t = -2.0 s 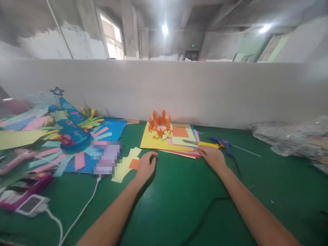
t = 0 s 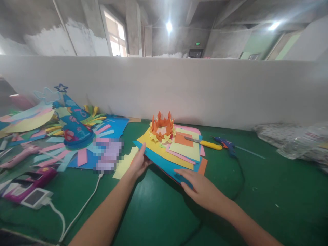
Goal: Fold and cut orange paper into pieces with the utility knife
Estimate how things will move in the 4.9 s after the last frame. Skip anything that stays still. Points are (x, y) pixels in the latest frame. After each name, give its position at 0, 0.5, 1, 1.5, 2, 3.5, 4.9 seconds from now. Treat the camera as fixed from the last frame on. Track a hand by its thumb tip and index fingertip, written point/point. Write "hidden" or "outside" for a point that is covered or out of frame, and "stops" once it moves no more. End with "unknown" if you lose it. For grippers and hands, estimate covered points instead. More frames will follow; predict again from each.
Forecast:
orange paper sheet: (190, 174) (187, 175) (179, 174) (174, 167) (179, 174) (171, 170) (172, 165)
stack of colored paper sheets: (172, 152) (172, 153) (172, 150) (172, 145) (174, 136) (173, 140) (173, 140)
left hand: (147, 143)/(151, 143) (153, 147)/(151, 142) (162, 158)/(160, 151) (163, 162)/(162, 159) (159, 178)/(161, 171) (151, 147)/(156, 147) (163, 155)/(160, 151)
right hand: (182, 182)/(174, 172) (181, 182)/(168, 167) (185, 168)/(173, 159) (186, 158)/(177, 149) (180, 148)/(181, 143) (188, 158)/(186, 159) (175, 162)/(174, 157)

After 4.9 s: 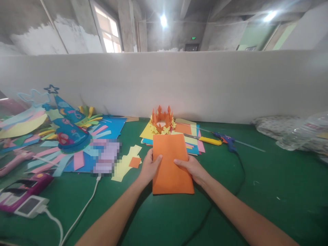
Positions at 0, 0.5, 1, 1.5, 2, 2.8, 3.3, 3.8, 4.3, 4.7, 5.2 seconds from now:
orange paper sheet: (171, 164) (171, 164) (166, 171) (167, 173) (166, 173) (166, 173) (167, 174) (166, 174) (167, 173) (167, 173) (156, 167)
left hand: (162, 154)/(159, 149) (161, 155)/(151, 141) (154, 161)/(158, 155) (154, 162)/(157, 156) (155, 164)/(154, 159) (159, 167)/(166, 158) (158, 170)/(167, 160) (157, 170)/(167, 160) (157, 170)/(167, 160) (162, 168)/(170, 163) (164, 167)/(169, 166)
right hand: (174, 160)/(173, 155) (173, 161)/(173, 155) (175, 163)/(169, 155) (171, 169)/(163, 164) (171, 169)/(163, 164) (171, 169)/(167, 158) (175, 158)/(171, 151) (186, 189)/(180, 184) (183, 167)/(180, 169) (175, 156)/(172, 147) (167, 144)/(163, 142)

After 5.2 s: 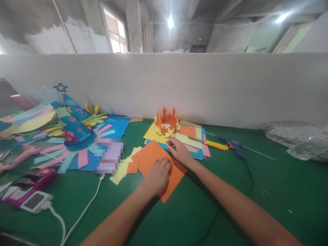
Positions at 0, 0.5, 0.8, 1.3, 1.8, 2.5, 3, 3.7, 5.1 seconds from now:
orange paper sheet: (159, 169) (153, 165) (153, 165) (152, 166) (151, 167) (148, 168) (148, 168) (148, 169) (151, 176)
yellow-handled utility knife: (211, 143) (208, 144) (202, 153) (204, 169) (198, 177) (193, 185) (193, 185) (190, 179) (185, 177)
left hand: (168, 170)/(172, 169) (172, 178)/(165, 168) (168, 168)/(165, 162) (163, 160)/(165, 156) (163, 160)/(165, 159) (166, 165)/(165, 156) (165, 165)/(160, 153) (163, 163)/(158, 152) (161, 161)/(155, 151)
right hand: (171, 146)/(167, 144) (206, 145)/(201, 140) (201, 153)/(195, 150) (203, 171)/(195, 169) (195, 178)/(187, 174) (189, 186)/(183, 182) (192, 188)/(184, 181) (188, 180)/(181, 175) (183, 179)/(176, 172)

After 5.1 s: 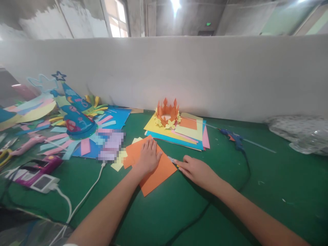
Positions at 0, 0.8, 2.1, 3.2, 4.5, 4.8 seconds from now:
orange paper sheet: (151, 165) (156, 174) (156, 175) (156, 175) (157, 176) (158, 171)
yellow-handled utility knife: (182, 166) (183, 163) (169, 149) (171, 146) (198, 144) (198, 144)
left hand: (160, 151)/(155, 142) (161, 151)/(160, 147) (161, 151)/(159, 150) (159, 152)/(157, 150) (155, 149)/(158, 148) (150, 146)/(155, 146)
right hand: (181, 168)/(175, 162) (181, 165)/(174, 160) (166, 150)/(162, 146) (167, 149)/(162, 145) (171, 158)/(165, 150) (177, 153)/(172, 147)

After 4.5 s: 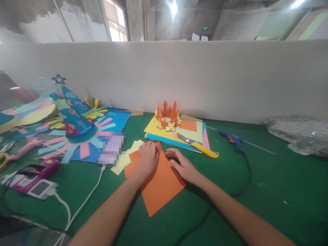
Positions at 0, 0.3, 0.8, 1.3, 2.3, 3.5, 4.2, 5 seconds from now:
orange paper sheet: (158, 179) (159, 175) (164, 162) (168, 170) (172, 147) (173, 152) stops
left hand: (156, 152)/(159, 151) (151, 149)/(156, 149) (154, 145)/(156, 142) (166, 146)/(170, 154) (163, 147)/(165, 145) (164, 150)/(165, 145) (161, 148)/(163, 147) (162, 150)/(163, 149)
right hand: (172, 161)/(166, 153) (178, 156)/(173, 149) (180, 157)/(176, 157) (177, 153)/(178, 156) (175, 153)/(174, 142) (186, 148)/(185, 137) (181, 152)/(184, 135) (171, 156)/(174, 144)

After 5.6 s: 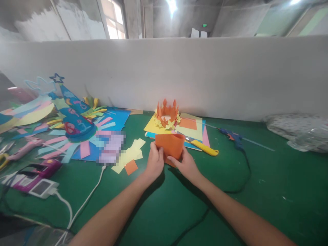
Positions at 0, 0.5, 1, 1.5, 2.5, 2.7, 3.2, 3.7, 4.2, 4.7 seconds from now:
orange paper sheet: (170, 148) (167, 151) (166, 150) (171, 148) (167, 144) (164, 145) (165, 150) (166, 154) stops
left hand: (161, 147)/(160, 147) (161, 148)/(159, 144) (162, 148)/(160, 143) (162, 149)/(162, 145) (167, 151)/(165, 144) (165, 150)/(162, 143) (160, 148)/(157, 141) (159, 153)/(164, 144) stops
right hand: (169, 156)/(172, 145) (171, 155)/(175, 143) (169, 157)/(173, 142) (170, 154)/(177, 140) (162, 158)/(159, 136) (167, 155)/(162, 134) (169, 152)/(172, 140) (169, 155)/(173, 140) (172, 150)/(171, 143) (172, 151)/(173, 153)

